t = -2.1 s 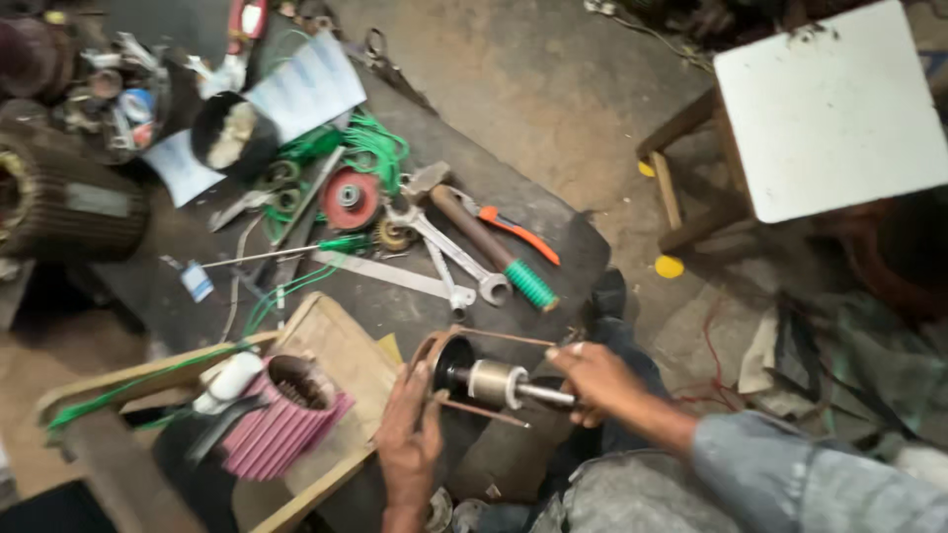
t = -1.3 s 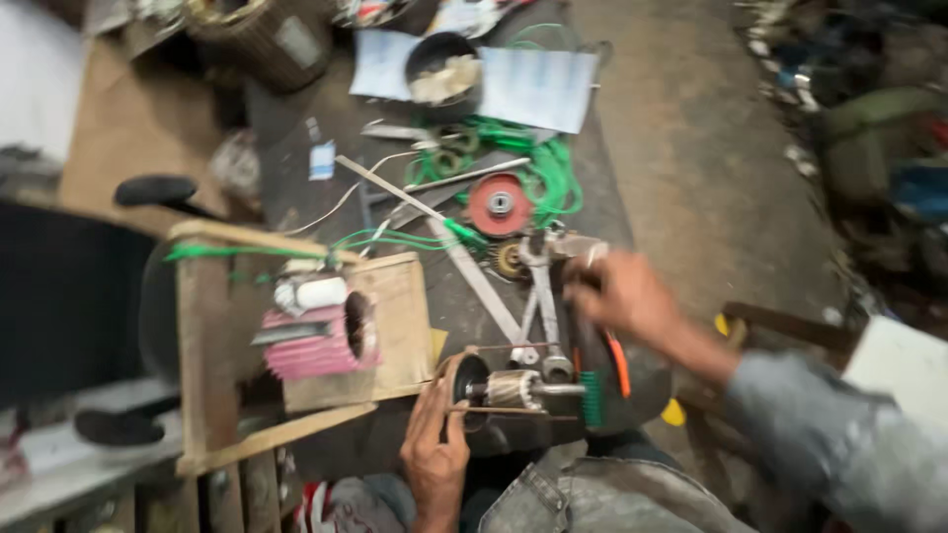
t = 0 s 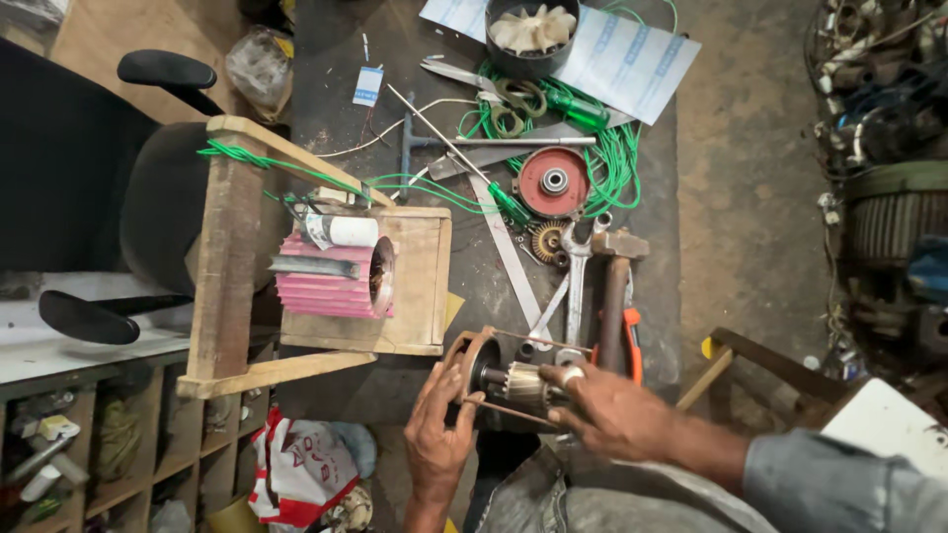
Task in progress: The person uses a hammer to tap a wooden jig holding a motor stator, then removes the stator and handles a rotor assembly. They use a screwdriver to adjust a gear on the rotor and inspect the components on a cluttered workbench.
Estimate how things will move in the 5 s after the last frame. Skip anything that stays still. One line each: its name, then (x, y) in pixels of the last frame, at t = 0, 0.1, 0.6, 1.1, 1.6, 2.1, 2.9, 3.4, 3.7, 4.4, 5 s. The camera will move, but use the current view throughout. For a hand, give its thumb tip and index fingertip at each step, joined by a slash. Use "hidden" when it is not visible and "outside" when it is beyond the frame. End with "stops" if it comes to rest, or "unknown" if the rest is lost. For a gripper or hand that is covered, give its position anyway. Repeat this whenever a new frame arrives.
metal motor rotor with shaft: (526, 382) (529, 381) (530, 414) (513, 410) (513, 383) (505, 363) (731, 529) outside outside outside outside
rusty motor end bracket with long bolts: (480, 370) (479, 367) (493, 367) (487, 367) (480, 354) (470, 354) (707, 530) outside outside outside outside
left hand: (475, 396)/(459, 374) (475, 396)/(458, 385) (482, 399)/(472, 382) (461, 387)/(473, 362) (472, 361)/(480, 334) (437, 322)/(452, 283) (655, 448)/(699, 423) (645, 377)/(672, 337) (662, 389)/(680, 351) (642, 378)/(658, 341) (650, 353)/(676, 330)
right hand: (550, 406)/(541, 359) (546, 409)/(552, 360) (531, 444)/(548, 412) (546, 411)/(525, 426) (509, 428)/(525, 403) (489, 389)/(526, 364) (702, 513)/(751, 530) outside (858, 525)/outside outside outside

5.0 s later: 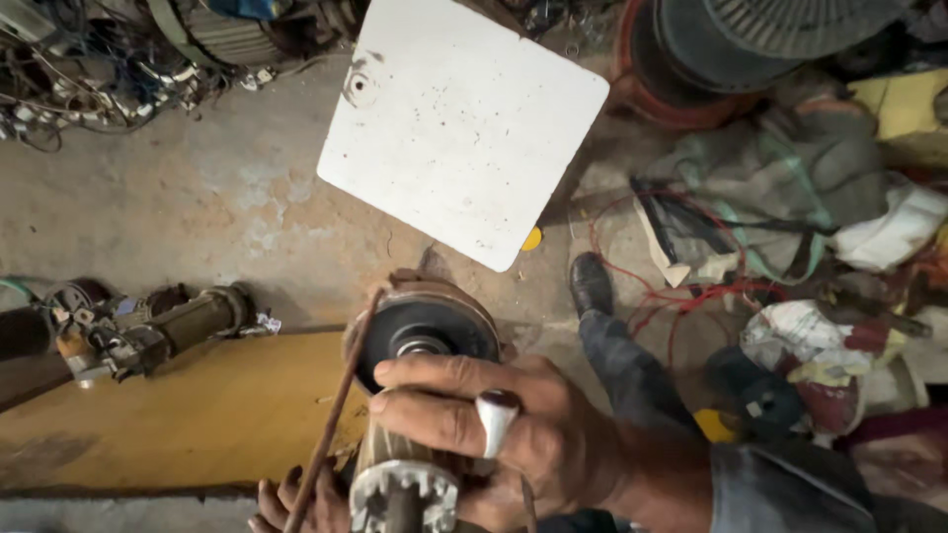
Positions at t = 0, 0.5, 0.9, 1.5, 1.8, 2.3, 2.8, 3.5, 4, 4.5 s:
metal motor rotor with shaft: (407, 466) (474, 276) (415, 529) outside outside outside outside outside outside outside
rusty motor end bracket with long bolts: (422, 333) (488, 256) (429, 436) outside outside outside outside outside outside outside
left hand: (344, 459)/(308, 449) (372, 488)/(325, 481) outside/(381, 514) outside outside outside outside outside outside outside
right hand: (446, 484)/(418, 411) (474, 298)/(474, 244) outside/(367, 523) outside outside outside outside outside outside outside

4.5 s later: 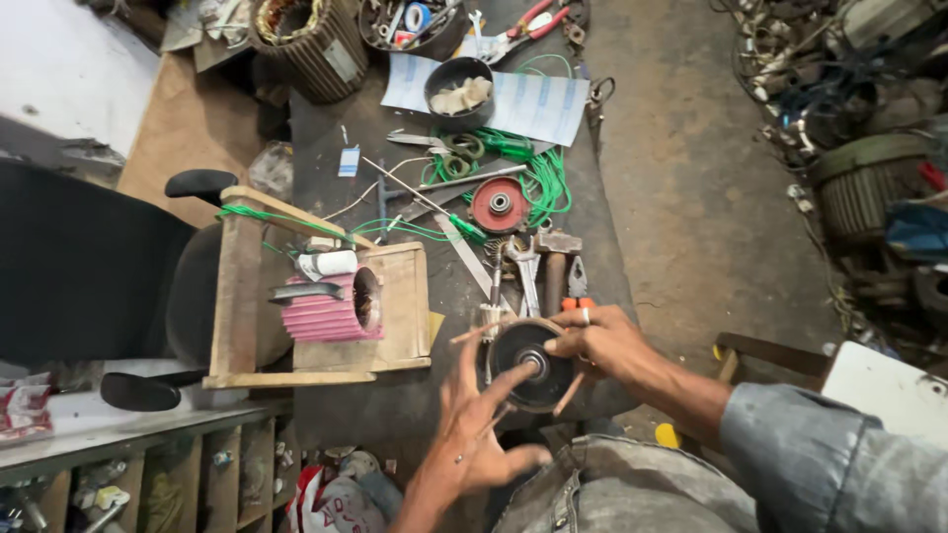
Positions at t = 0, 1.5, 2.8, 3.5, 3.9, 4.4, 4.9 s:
rusty motor end bracket with long bolts: (530, 364) (520, 356) (425, 449) (415, 442) (427, 439) (458, 400) (470, 360)
left hand: (537, 463)/(528, 369) (533, 420)/(522, 375) (402, 492)/(420, 439) (402, 514)/(377, 457) (345, 524)/(318, 531) (387, 428)/(367, 403) (467, 385)/(450, 357)
right hand: (552, 345)/(541, 331) (532, 371)/(531, 338) outside/(436, 399) (463, 386)/(425, 386) (491, 399)/(433, 381) (502, 348)/(458, 359) (503, 320)/(484, 338)

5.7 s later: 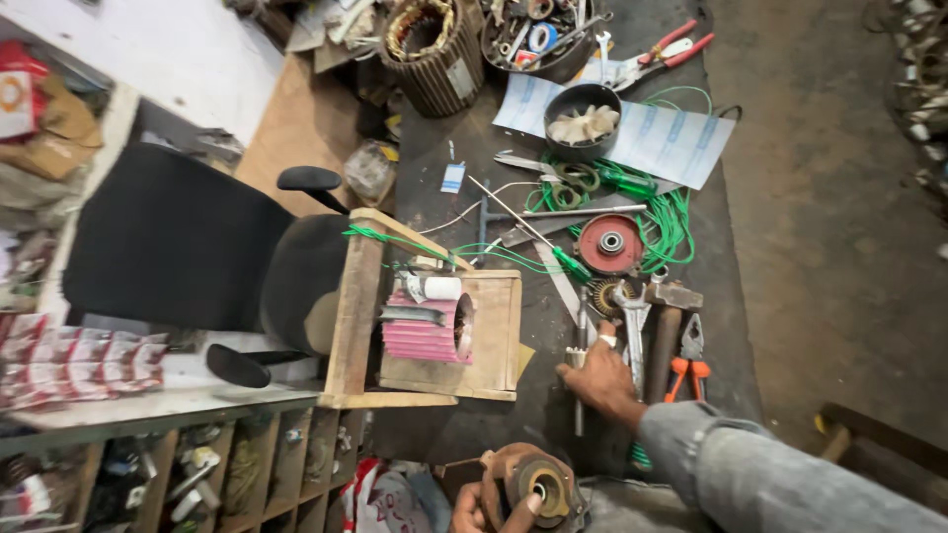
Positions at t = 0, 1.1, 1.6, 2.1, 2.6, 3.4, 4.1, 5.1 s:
metal motor rotor with shaft: (579, 364) (613, 302) (623, 316) (559, 275) (533, 220) (557, 225) stops
rusty motor end bracket with long bolts: (526, 489) (556, 406) (557, 413) (554, 414) (548, 403) (592, 413) (601, 415) (619, 403)
screwdriver with thick green handle: (622, 179) (622, 179) (622, 179) (622, 179) (622, 179) (622, 179) (622, 179) (672, 165)
left hand: (531, 500)/(506, 488) (548, 429)/(554, 391) (542, 419)/(539, 406) (549, 435)/(544, 412) (549, 399)/(538, 403) (595, 446)/(571, 401) (604, 415)/(574, 402) (639, 430)/(564, 391)
right hand: (560, 369)/(608, 323) (602, 314)/(623, 302) (604, 328)/(634, 296) (542, 291)/(570, 264) (536, 244)/(531, 221) (660, 426)/(655, 409) (638, 442)/(612, 394) (685, 174)/(688, 156)

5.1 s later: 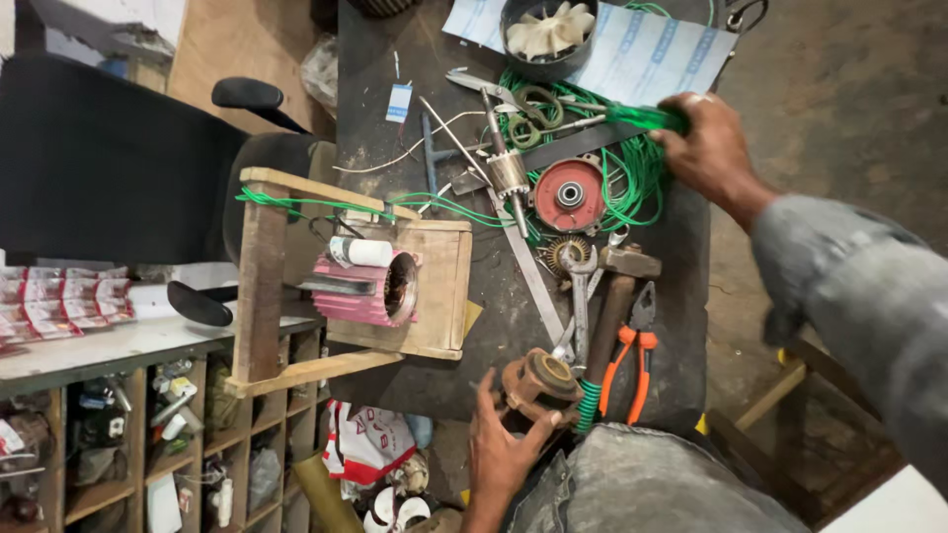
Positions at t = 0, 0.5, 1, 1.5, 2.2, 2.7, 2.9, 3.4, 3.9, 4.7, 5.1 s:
rusty motor end bracket with long bolts: (539, 388) (531, 404) (536, 396) (538, 392) (514, 407) (514, 406) (518, 406) (519, 404) (513, 391) (525, 397) (525, 397)
screwdriver with thick green handle: (634, 116) (670, 318) (615, 324) (622, 320) (552, 348) (558, 349) (560, 352) (564, 348) (555, 332) (545, 319) (537, 313)
hammer with green ribbed grip: (607, 333) (607, 333) (607, 333) (607, 333) (607, 333) (607, 333) (607, 333) (607, 333) (607, 333) (607, 333) (589, 343)
left hand: (553, 417)/(487, 372) (542, 434)/(495, 367) (523, 410)/(498, 363) (525, 407)/(507, 360) (498, 425)/(486, 379) (499, 427)/(483, 379) (499, 426)/(482, 380) (506, 428)/(482, 382) (502, 410)/(484, 370) (534, 342)/(537, 328) (535, 334)/(536, 320)
right hand: (648, 127)/(655, 103) (688, 309)/(707, 272) (628, 307)/(640, 274) (632, 297)/(641, 269) (558, 331)/(557, 289) (568, 337)/(561, 300) (562, 342)/(559, 300) (564, 354)/(562, 316) (560, 338)/(563, 301) (537, 334)/(542, 293) (597, 329)/(638, 313)

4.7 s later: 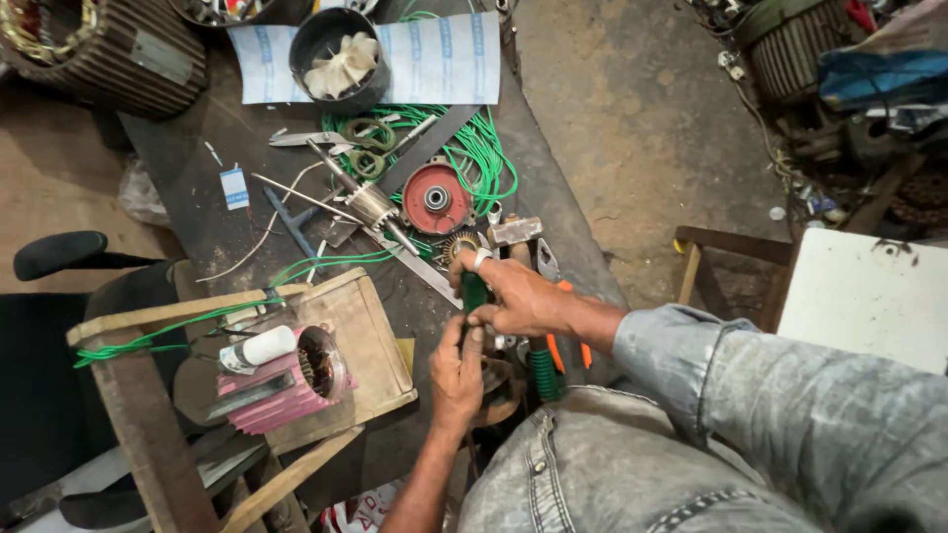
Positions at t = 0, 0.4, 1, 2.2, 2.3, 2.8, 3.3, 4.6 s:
rusty motor end bracket with long bolts: (496, 389) (496, 389) (496, 389) (496, 389) (496, 389) (496, 389) (489, 371) (470, 399)
screwdriver with thick green handle: (474, 303) (466, 302) (465, 300) (458, 291) (456, 290) (368, 273) (433, 392) (447, 423)
hammer with green ribbed grip: (530, 308) (527, 304) (568, 296) (579, 302) (586, 303) (556, 308) (543, 307) (543, 307)
left hand: (475, 330)/(473, 316) (472, 322)/(468, 309) (473, 325)/(468, 314) (475, 316)/(475, 300) (471, 314)/(473, 300) (395, 287)/(388, 282) (460, 396)/(444, 398) (467, 417)/(451, 412)
right hand: (472, 320)/(456, 281) (524, 287)/(550, 254) (529, 272)/(530, 264) (564, 307)/(570, 272) (577, 308)/(583, 275) (556, 312)/(553, 267) (511, 384)/(495, 340) (458, 423)/(443, 373)

